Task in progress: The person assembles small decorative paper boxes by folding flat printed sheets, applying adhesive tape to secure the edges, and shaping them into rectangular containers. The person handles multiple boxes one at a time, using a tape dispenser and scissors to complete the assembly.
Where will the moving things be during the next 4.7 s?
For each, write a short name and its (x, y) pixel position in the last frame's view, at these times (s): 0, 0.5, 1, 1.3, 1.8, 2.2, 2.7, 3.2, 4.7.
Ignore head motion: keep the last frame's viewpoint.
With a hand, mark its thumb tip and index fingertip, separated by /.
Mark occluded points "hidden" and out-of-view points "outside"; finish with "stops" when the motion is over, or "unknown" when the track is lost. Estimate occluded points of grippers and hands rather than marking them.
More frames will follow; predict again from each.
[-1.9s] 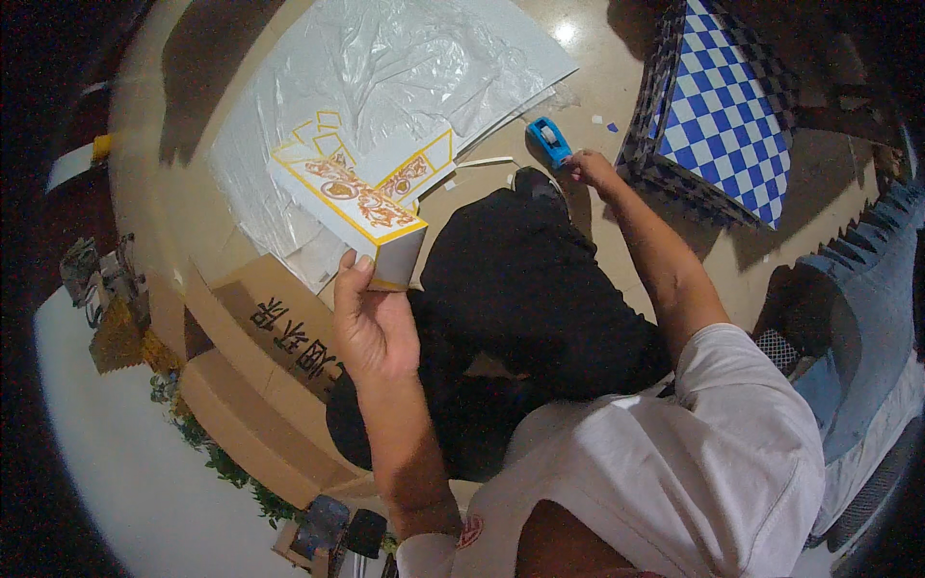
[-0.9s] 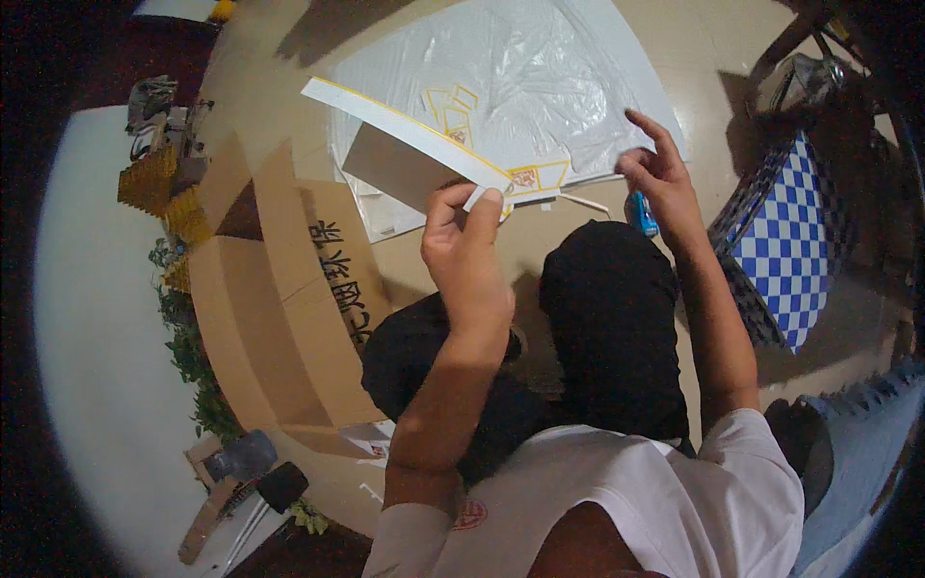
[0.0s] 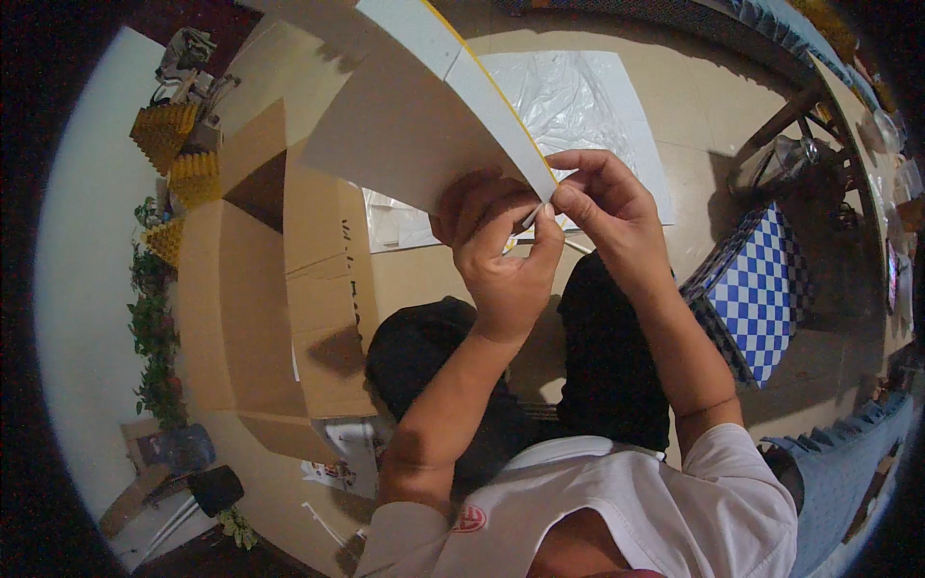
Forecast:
white and yellow printed paper box: (426, 116) (419, 127) (536, 116) (571, 154) (553, 192) (540, 164) (534, 202) (522, 233) (559, 206)
left hand: (537, 213)/(534, 207) (537, 201)/(526, 199) (540, 234)/(544, 226) (552, 270)/(540, 266) (515, 195)/(521, 176) (528, 199)/(523, 194) (548, 218)/(522, 180) (535, 209)/(529, 195) (560, 219)/(548, 213)
right hand: (559, 192)/(553, 164) (549, 193)/(548, 166) (590, 152)/(590, 100) (615, 100)/(621, 59) (570, 141)/(576, 101) (576, 132)/(569, 107) (546, 177)/(519, 149) (542, 180)/(510, 164) (628, 279)/(630, 279)

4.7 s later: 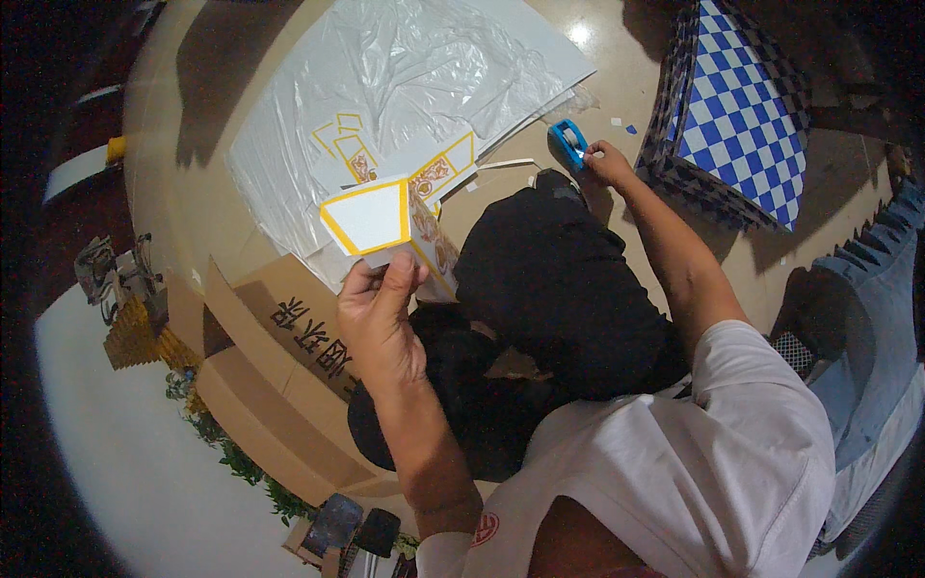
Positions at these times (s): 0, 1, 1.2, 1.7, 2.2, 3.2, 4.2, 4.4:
white and yellow printed paper box: (393, 231) (392, 225) (370, 243) (320, 278) (273, 325) (263, 372) (256, 342) (289, 331)
left hand: (399, 254)/(391, 245) (401, 246)/(400, 235) (378, 254)/(376, 246) (332, 267)/(341, 264) (300, 320)/(307, 305) (316, 336)/(308, 345) (325, 351)/(307, 345) (356, 364)/(315, 345)
right hand: (584, 155)/(587, 153) (592, 184)/(596, 184) (586, 170)/(592, 168) (350, 220)/(314, 171) (298, 314)/(284, 258) (298, 340)/(252, 302) (294, 318)/(282, 272) (265, 327)/(247, 214)

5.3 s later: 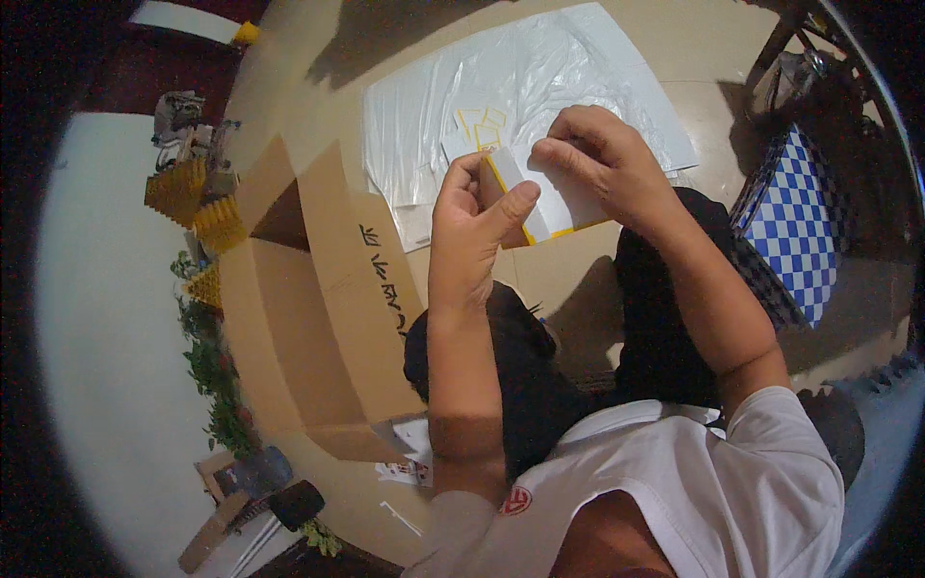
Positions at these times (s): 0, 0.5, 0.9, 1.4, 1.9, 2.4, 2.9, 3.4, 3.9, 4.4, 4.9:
white and yellow printed paper box: (546, 195) (542, 199) (549, 209) (563, 204) (555, 215) (548, 211) (561, 222) (567, 232) (569, 221) (545, 135) (528, 89)
left hand: (531, 186)/(506, 155) (488, 177)/(479, 160) (505, 179)/(490, 164) (547, 194)/(510, 157) (521, 181)/(491, 162) (528, 181)/(511, 150) (536, 179)/(521, 138) (544, 185)/(521, 147) (549, 197)/(544, 201) (502, 164)/(504, 169) (496, 151)/(495, 154)
right hand: (543, 152)/(553, 151) (565, 147)/(569, 137) (565, 166)/(573, 141) (568, 163)/(572, 147) (579, 170)/(578, 145) (560, 193)/(555, 168) (548, 193)/(543, 167) (549, 199)/(546, 174) (552, 215)/(545, 180) (580, 83)/(585, 48) (567, 128)/(561, 105)

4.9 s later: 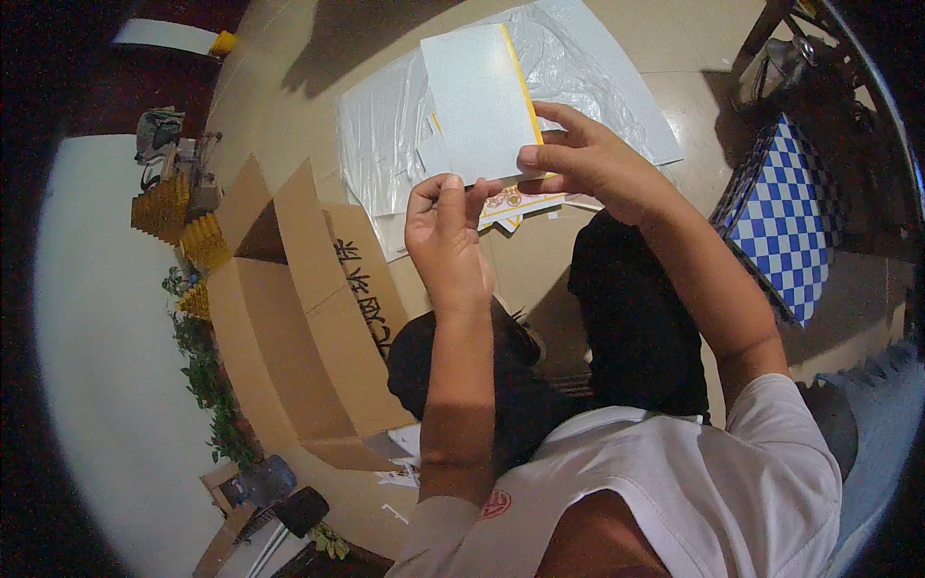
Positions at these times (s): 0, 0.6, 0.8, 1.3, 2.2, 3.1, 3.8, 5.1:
white and yellow printed paper box: (481, 108) (474, 139) (476, 142) (500, 146) (495, 152) (408, 118) (404, 79) (454, 153)
left hand: (450, 181)/(451, 182) (449, 196)/(445, 196) (453, 200)/(450, 201) (474, 196)/(473, 198) (477, 197)/(475, 197) (456, 184)/(453, 184) (459, 204)/(448, 201) (422, 209)/(434, 191)
right hand: (523, 152)/(522, 119) (637, 147)/(630, 136) (655, 221)/(658, 215) (647, 225)/(649, 226) (644, 260)/(648, 262) (490, 168)/(494, 103) (473, 175)/(489, 110) (507, 153)/(510, 101)

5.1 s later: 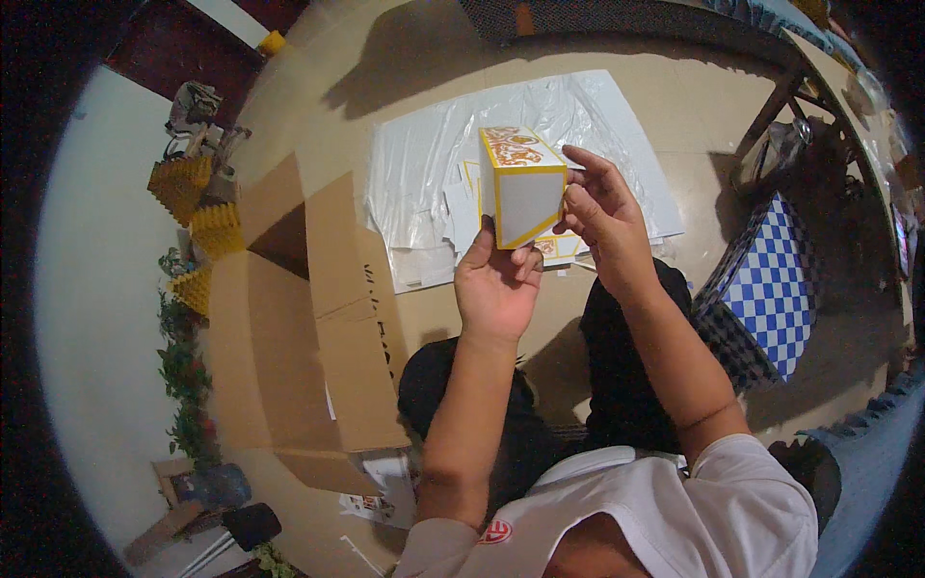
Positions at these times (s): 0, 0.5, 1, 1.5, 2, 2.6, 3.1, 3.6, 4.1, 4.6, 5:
white and yellow printed paper box: (520, 185) (518, 177) (536, 189) (524, 195) (520, 212) (538, 261) (535, 229) (521, 208) (564, 208) (561, 237) (549, 292)
left hand: (479, 227)/(494, 214) (514, 236)/(539, 222) (502, 224)/(522, 219) (497, 218)/(446, 188) (519, 219)/(489, 197) (553, 265)/(544, 225) (541, 255)/(524, 238) (540, 240)/(519, 236) (560, 278)/(554, 276) (542, 242)/(504, 194) (507, 248)/(521, 219)
right hand: (568, 191)/(570, 153) (560, 204)/(550, 175) (570, 193)/(549, 188) (553, 210)/(557, 212) (555, 202)/(542, 212) (551, 226)/(523, 238) (547, 234)/(536, 234) (549, 248)/(555, 237) (599, 166)/(589, 153) (591, 191)/(579, 161) (556, 243)/(547, 222)

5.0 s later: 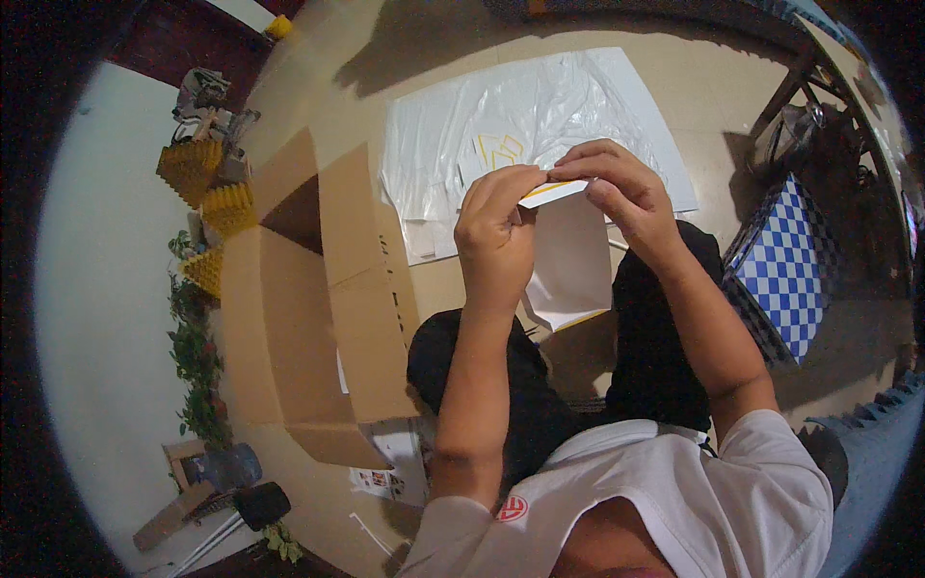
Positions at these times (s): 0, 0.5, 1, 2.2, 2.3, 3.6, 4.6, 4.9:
white and yellow printed paper box: (567, 249) (586, 268) (411, 219) hidden hidden hidden hidden hidden
flat white and yellow printed box sheet: hidden hidden hidden (538, 227) (538, 228) (461, 162) (489, 151) (493, 155)
left hand: (524, 205)/(539, 175) (570, 201)/(567, 183) (328, 218)/(328, 211) (563, 259)/(578, 243) (561, 258)/(575, 241) (467, 181)/(459, 185) (477, 138)/(477, 124) (474, 133)/(474, 125)
right hand: (573, 198)/(564, 177) (599, 182)/(593, 173) (616, 149)/(603, 138) (576, 240)/(567, 215) (577, 239)/(567, 216) (532, 167)/(523, 155) (497, 137)/(497, 104) (490, 141)/(477, 137)

